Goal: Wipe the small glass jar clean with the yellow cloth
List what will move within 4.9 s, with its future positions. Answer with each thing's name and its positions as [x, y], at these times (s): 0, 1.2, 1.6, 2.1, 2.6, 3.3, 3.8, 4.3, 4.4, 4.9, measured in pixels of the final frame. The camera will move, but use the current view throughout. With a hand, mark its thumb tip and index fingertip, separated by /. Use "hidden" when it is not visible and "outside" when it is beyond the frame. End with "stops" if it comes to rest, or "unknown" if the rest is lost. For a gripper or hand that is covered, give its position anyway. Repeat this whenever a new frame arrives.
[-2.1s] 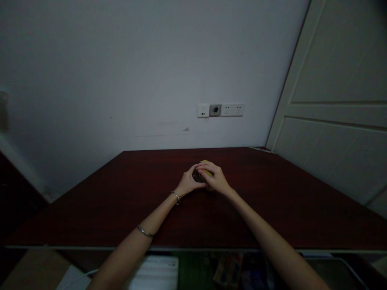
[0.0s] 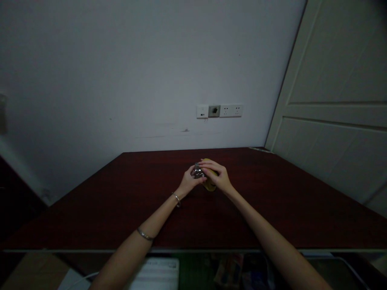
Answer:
left hand: [207, 179]/[202, 166] [201, 170]/[204, 171] [203, 173]/[203, 167] [201, 171]/[200, 165] [203, 175]/[200, 165] [207, 184]/[201, 167] [208, 183]/[202, 166] [210, 186]/[204, 166] [210, 187]/[204, 166] [209, 183]/[203, 166]
right hand: [204, 169]/[200, 167] [199, 180]/[200, 160] [201, 172]/[202, 158] [203, 168]/[200, 158] [209, 166]/[209, 156] [204, 170]/[201, 165] [205, 166]/[201, 159] [206, 168]/[202, 159] stops

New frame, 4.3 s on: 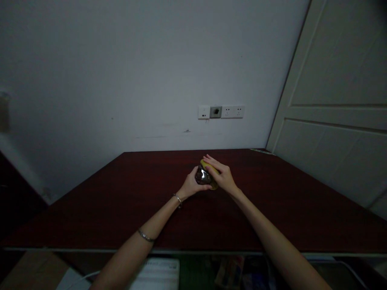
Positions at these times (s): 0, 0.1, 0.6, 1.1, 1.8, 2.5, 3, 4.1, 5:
left hand: [211, 188]/[205, 167] [211, 188]/[206, 167] [210, 184]/[204, 167] [210, 183]/[204, 169] [207, 178]/[204, 169] [207, 179]/[203, 169] [205, 175]/[204, 168] [208, 181]/[202, 169] [208, 180]/[204, 170]
right hand: [207, 169]/[203, 160] [207, 169]/[203, 162] [205, 170]/[202, 162] [204, 170]/[200, 164] [206, 166]/[203, 160] [205, 168]/[202, 163] [206, 168]/[203, 162] [201, 174]/[197, 169] [208, 164]/[203, 160]

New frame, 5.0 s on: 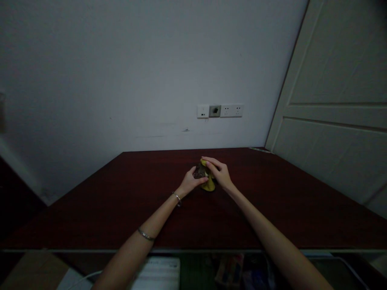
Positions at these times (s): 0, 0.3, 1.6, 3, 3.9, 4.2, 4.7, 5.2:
left hand: [208, 179]/[204, 169] [202, 170]/[203, 171] [205, 180]/[200, 169] [206, 180]/[199, 167] [209, 183]/[201, 168] [207, 182]/[199, 167] [210, 186]/[202, 168] [210, 183]/[202, 168]
right hand: [207, 163]/[202, 159] [202, 178]/[202, 157] [203, 173]/[198, 166] [201, 170]/[197, 166] [204, 167]/[201, 163] [202, 173]/[197, 169] [203, 173]/[199, 171] [204, 169]/[200, 168]

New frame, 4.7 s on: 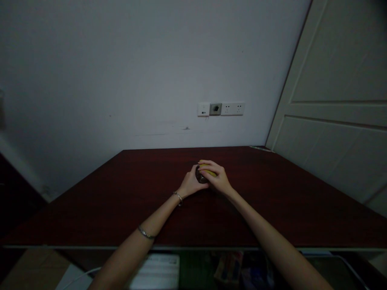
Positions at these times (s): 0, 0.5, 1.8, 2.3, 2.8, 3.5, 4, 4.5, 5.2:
small glass jar: [200, 175] [201, 173] [201, 171] [200, 174] [199, 174] [200, 169] [200, 170] [200, 170] [200, 166]
left hand: [210, 185]/[203, 167] [210, 181]/[203, 167] [208, 177]/[204, 166] [208, 182]/[201, 169] [208, 181]/[202, 168] [206, 172]/[206, 169] [203, 173]/[206, 169] [208, 181]/[204, 168] [208, 174]/[202, 162]
right hand: [203, 171]/[199, 170] [205, 168]/[201, 166] [207, 166]/[203, 163] [203, 169]/[198, 167] [201, 173]/[197, 171] [209, 175]/[203, 157] [202, 179]/[203, 158] [201, 173]/[204, 159] [206, 155]/[202, 153]

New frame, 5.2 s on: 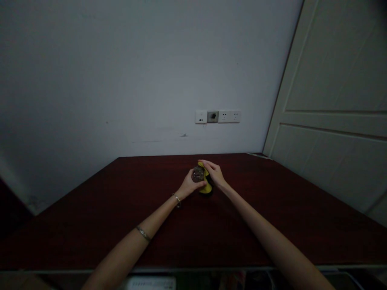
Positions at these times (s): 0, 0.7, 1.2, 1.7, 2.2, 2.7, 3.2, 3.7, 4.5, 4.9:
right hand: [204, 162]/[199, 161] [202, 166]/[198, 164] [202, 167]/[198, 165] [201, 169]/[196, 167] [200, 169]/[196, 168] [199, 170]/[195, 169] [199, 172]/[195, 171] [199, 173]/[194, 171] [202, 168]/[198, 165] [203, 167]/[199, 164]

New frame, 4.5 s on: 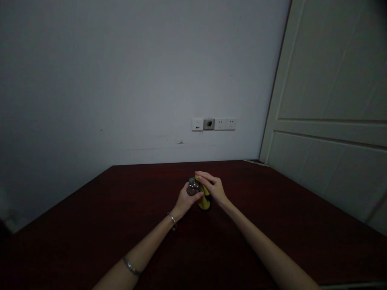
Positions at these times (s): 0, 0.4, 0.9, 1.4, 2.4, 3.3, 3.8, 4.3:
yellow cloth: [204, 195] [204, 194] [204, 195] [200, 181] [203, 192] [205, 190] stops
left hand: [202, 192]/[198, 182] [204, 192]/[198, 182] [203, 194]/[197, 184] [203, 196]/[196, 183] [203, 190]/[200, 185] [198, 187]/[202, 193] [203, 193]/[200, 182] [205, 198]/[197, 179]
right hand: [200, 178]/[196, 175] [201, 177]/[197, 174] [198, 182]/[193, 180] [195, 186]/[190, 183] [204, 176]/[197, 172] [198, 190]/[199, 170] [199, 183]/[199, 172] [203, 179]/[199, 174]

